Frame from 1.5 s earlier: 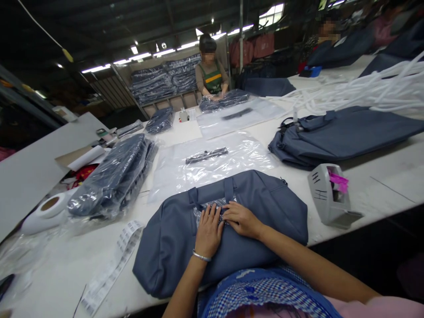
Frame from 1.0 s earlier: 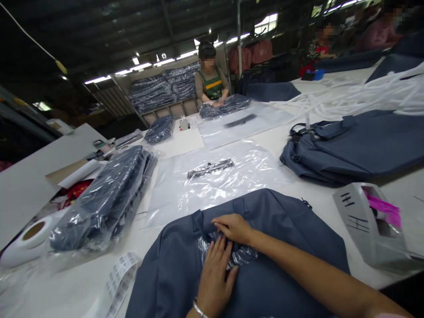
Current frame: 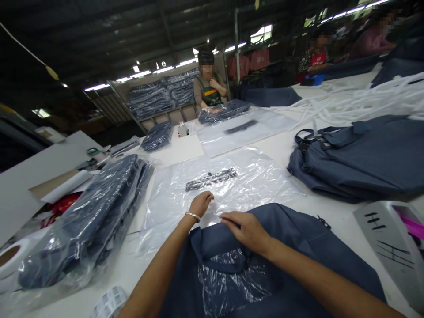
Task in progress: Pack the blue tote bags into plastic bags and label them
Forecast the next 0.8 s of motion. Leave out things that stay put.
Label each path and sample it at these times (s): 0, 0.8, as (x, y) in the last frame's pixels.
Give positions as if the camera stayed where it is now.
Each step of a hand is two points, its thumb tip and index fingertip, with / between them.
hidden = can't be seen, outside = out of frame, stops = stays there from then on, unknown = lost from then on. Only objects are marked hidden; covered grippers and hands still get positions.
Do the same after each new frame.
left hand: (212, 196)/(213, 200) (171, 212)/(178, 204)
right hand: (224, 223)/(218, 217) (264, 186)/(255, 184)

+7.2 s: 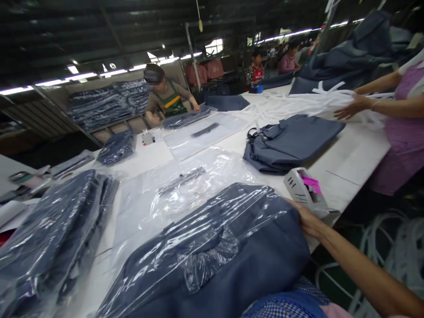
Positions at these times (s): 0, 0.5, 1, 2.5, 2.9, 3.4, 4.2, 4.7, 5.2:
blue tote bag: (212, 261) (223, 266) (225, 236) (209, 228) (202, 221) (195, 215) (202, 221) (204, 210) (206, 210)
clear plastic bag: (205, 234) (220, 250) (227, 245) (211, 241) (205, 233) (196, 225) (207, 233) (212, 228) (209, 229)
right hand: (283, 204)/(277, 197) (298, 230)/(291, 219) (297, 236)/(292, 230) (253, 263)/(250, 255) (249, 248)/(246, 238) (232, 218)/(233, 212) (242, 242)/(246, 245) (255, 262)/(254, 272) (216, 244)/(216, 245)

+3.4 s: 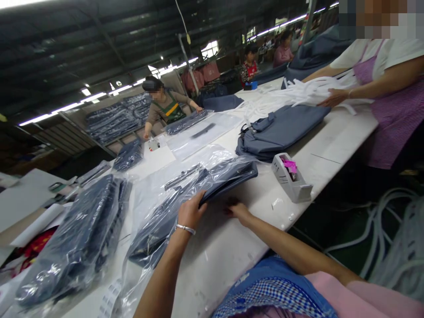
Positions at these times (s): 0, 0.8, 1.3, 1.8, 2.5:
blue tote bag: (192, 201) (201, 208) (201, 198) (202, 198) (195, 204)
clear plastic bag: (192, 208) (202, 215) (205, 210) (204, 211) (199, 214)
left hand: (204, 204)/(206, 192) (218, 219)/(221, 203) (218, 224)/(219, 213) (203, 229)/(207, 220) (201, 247)/(206, 238)
right hand: (224, 202)/(226, 198) (232, 220)/(235, 222) (239, 232)/(240, 241) (210, 222)/(209, 223) (240, 198)/(240, 201)

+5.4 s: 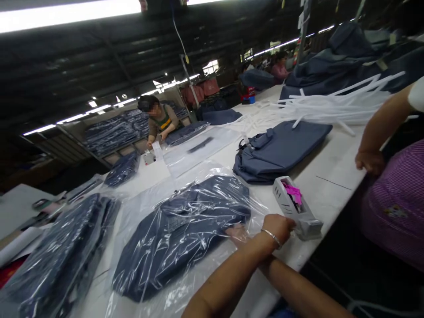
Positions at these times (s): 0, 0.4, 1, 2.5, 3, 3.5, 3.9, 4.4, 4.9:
clear plastic bag: hidden (199, 249) (202, 248) (183, 275) (183, 275) (183, 275) (183, 275) (203, 260) (202, 259)
white foam strip: hidden hidden hidden hidden hidden hidden hidden (232, 205) outside
left hand: (291, 229)/(296, 228) (250, 286)/(252, 273) outside/(194, 315) unknown

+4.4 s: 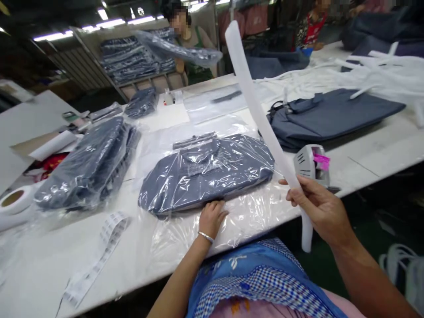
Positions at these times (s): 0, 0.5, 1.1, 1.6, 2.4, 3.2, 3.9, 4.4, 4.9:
blue tote bag: (207, 174) (212, 171) (215, 169) (212, 165) (209, 171) (203, 168) (197, 164) (206, 173) (206, 176)
white foam strip: (272, 141) (267, 245) (284, 230) (219, 193) hidden hidden hidden hidden hidden
left hand: (230, 213)/(227, 201) (218, 191)/(220, 189) (201, 190)/(209, 177) (201, 182)/(203, 177) (203, 203)/(209, 192) (183, 193)/(180, 181) (179, 209)/(166, 195) (177, 220)/(164, 203) (175, 232)/(180, 216)
right hand: (292, 188)/(283, 178) (307, 232)/(295, 217) (262, 223)/(253, 221) (208, 197)/(206, 196) unknown

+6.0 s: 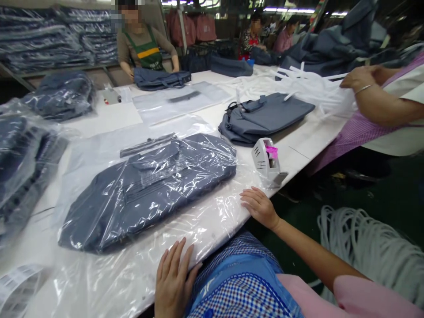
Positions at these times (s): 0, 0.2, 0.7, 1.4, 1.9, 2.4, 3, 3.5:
clear plastic bag: (159, 210) (159, 210) (173, 205) (175, 205) (160, 188) (170, 196) (169, 201) (170, 201)
left hand: (196, 263)/(193, 247) (189, 270)/(191, 257) (171, 282)/(176, 269) (139, 298)/(151, 276) (95, 248)/(110, 233) (138, 260)/(141, 258) (125, 266)/(142, 242) (123, 270)/(143, 241)
right hand: (246, 204)/(241, 201) (257, 200)/(251, 200) (255, 205)/(247, 202) (246, 207)/(235, 207) (227, 169)/(222, 167) (231, 195)/(229, 198) (232, 200)/(230, 204) (233, 201)/(226, 200)

